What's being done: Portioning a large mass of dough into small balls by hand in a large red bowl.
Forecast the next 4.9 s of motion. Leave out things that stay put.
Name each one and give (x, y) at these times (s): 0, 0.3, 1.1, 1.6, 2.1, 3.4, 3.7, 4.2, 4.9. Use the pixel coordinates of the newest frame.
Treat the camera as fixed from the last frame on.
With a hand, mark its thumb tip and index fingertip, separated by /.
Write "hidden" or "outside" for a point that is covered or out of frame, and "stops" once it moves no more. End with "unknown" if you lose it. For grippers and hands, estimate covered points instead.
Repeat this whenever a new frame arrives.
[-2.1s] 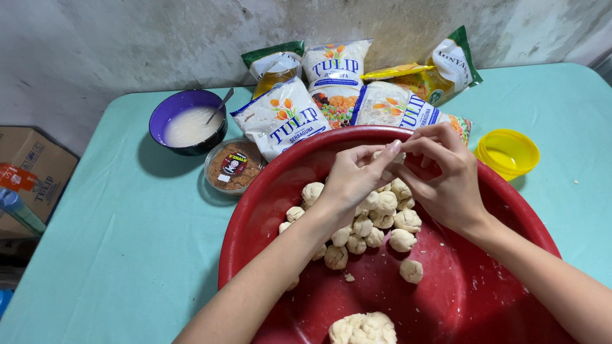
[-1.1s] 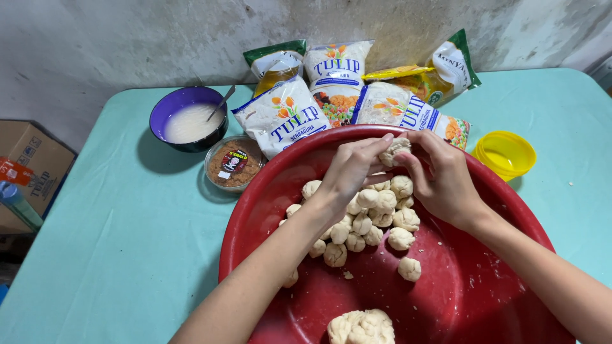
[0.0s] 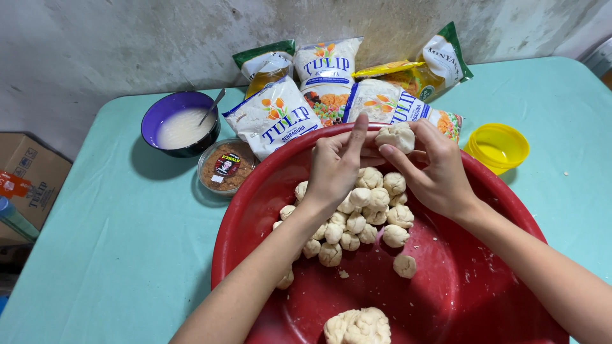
small dough ball: (396, 139) (407, 145) (368, 181) (364, 183) (360, 185) (362, 176) stops
left hand: (369, 116)/(387, 133) (401, 140)/(399, 139) (364, 117)/(389, 155) (353, 129)/(364, 158) (340, 118)/(382, 145) (345, 122)/(368, 143) (349, 130)/(383, 155) (338, 124)/(382, 150) (332, 122)/(387, 137)
right hand: (395, 148)/(401, 133) (384, 161)/(391, 129) (356, 193)/(357, 165) (354, 202)/(364, 157) (354, 195)/(356, 165) (358, 188)/(358, 162) (365, 182)/(362, 169) (349, 203)/(357, 184) (363, 180)/(369, 164)

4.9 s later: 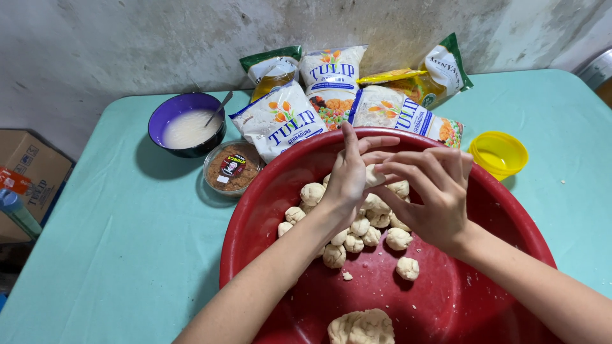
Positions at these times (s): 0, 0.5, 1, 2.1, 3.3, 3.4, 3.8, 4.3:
small dough ball: (374, 176) (382, 166) (425, 139) (391, 175) (397, 159) (400, 156) (401, 149) (396, 156)
left hand: (343, 124)/(395, 140) (341, 125)/(401, 118) (332, 116)/(375, 133) (321, 107)/(360, 127) (407, 166)/(401, 146) (398, 167)/(399, 146) (394, 169)/(403, 137) (392, 167)/(398, 143)
right hand: (374, 180)/(380, 164) (374, 177)/(376, 152) (412, 143)/(409, 126) (383, 177)/(378, 171) (405, 141)/(396, 156) (389, 162)/(393, 156) (389, 159)/(392, 137) (393, 162)/(400, 134)

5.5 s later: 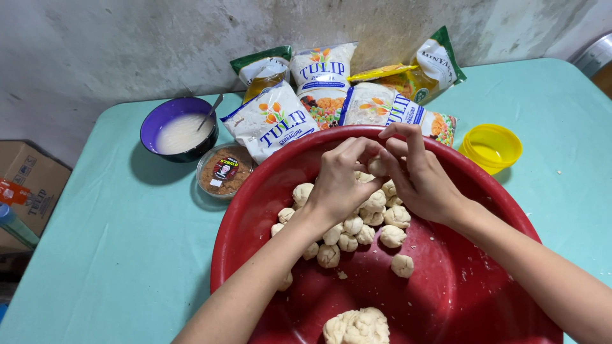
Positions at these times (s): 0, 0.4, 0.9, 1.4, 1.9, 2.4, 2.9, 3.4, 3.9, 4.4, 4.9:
small dough ball: (379, 166) (379, 156) (377, 160) (370, 155) (369, 152) (370, 159) (371, 159) (371, 144) (379, 146) (380, 150) (376, 143)
left hand: (385, 174)/(385, 150) (380, 166)/(380, 142) (384, 169)/(381, 144) (384, 162)/(367, 144) (376, 158)/(364, 138) (375, 167)/(368, 151) (372, 166)/(366, 148) (373, 151)/(370, 134) (383, 142)/(379, 132) (392, 157)/(379, 142) (380, 140)/(370, 137)
right hand: (381, 153)/(377, 133) (380, 158)/(388, 133) (392, 149)/(394, 135) (379, 152)/(384, 146) (374, 157)/(376, 135) (379, 152)/(376, 149) (372, 156)/(370, 145) (388, 141)/(380, 133) (379, 154)/(387, 130) (381, 157)/(388, 139) (381, 154)/(386, 142)

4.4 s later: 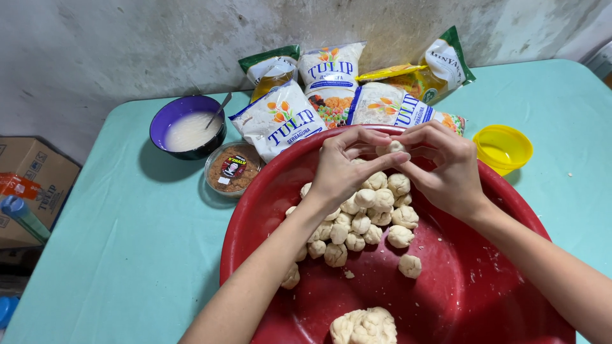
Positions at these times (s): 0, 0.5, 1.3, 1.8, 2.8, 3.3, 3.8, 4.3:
small dough ball: (390, 150) (387, 143) (419, 175) (425, 204) (435, 248) (437, 279) (440, 319) (440, 319)
large mass of dough: (363, 328) (363, 328) (363, 328) (363, 328) (363, 328) (343, 333) (344, 258) (382, 200)
left hand: (402, 157)/(389, 141) (391, 140)/(380, 137) (412, 170)/(388, 141) (372, 133)/(350, 116) (367, 212)/(374, 200) (370, 204)/(371, 189) (378, 152)/(408, 189) (392, 230)/(401, 186)
right hand: (391, 157)/(399, 139) (392, 153)/(398, 141) (392, 163)/(377, 159) (428, 119)/(415, 163) (410, 229)/(425, 225) (351, 340)/(333, 334) (354, 284)/(333, 258) (402, 154)/(415, 155)

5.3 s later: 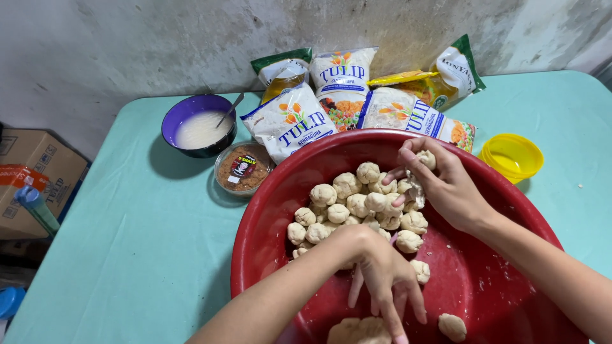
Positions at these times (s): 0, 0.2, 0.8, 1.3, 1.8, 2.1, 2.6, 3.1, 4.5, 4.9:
small lumpy dough piece: (422, 166) (431, 158) (429, 162) (428, 160) (406, 173) (408, 175) (414, 183) (416, 181) (397, 168) (399, 163)
left hand: (403, 339)/(424, 327) (415, 301)/(413, 282) (399, 168)/(405, 151) (443, 205)/(434, 131) (410, 190)/(398, 165) (404, 181)/(401, 166) (409, 207)/(424, 156) (425, 205)/(426, 161) (402, 182)/(389, 159) (397, 176)/(391, 152)
right hand: (404, 153)/(402, 159) (411, 149)/(414, 152) (419, 157)/(406, 173) (433, 144)/(413, 178) (437, 143)/(373, 163) (420, 155)/(387, 179) (392, 180)/(408, 211) (445, 159)/(418, 205) (408, 156)/(398, 136) (413, 144)/(395, 143)

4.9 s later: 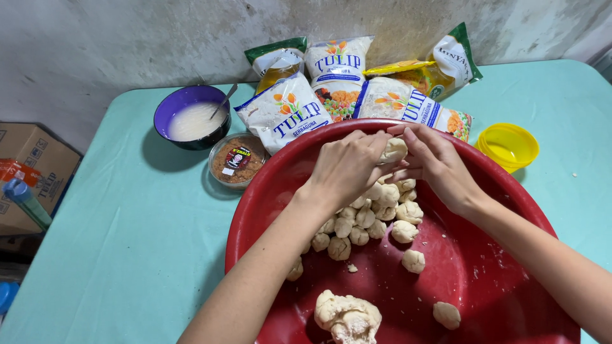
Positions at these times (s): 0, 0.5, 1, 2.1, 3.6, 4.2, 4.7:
small lumpy dough piece: (392, 152) (369, 134) (356, 155) (380, 172) (378, 164) (374, 170) (378, 179)
left hand: (391, 165)/(385, 141) (393, 126)/(396, 129) (334, 99)/(368, 162) (357, 117)/(402, 132) (370, 113)/(405, 146) (363, 120)/(382, 131) (383, 121)/(402, 142)
right hand: (405, 131)/(388, 131) (430, 120)/(396, 126) (420, 130)/(388, 135) (371, 183)/(378, 156) (388, 165)/(381, 139) (365, 185)/(373, 150) (368, 186)/(374, 164)

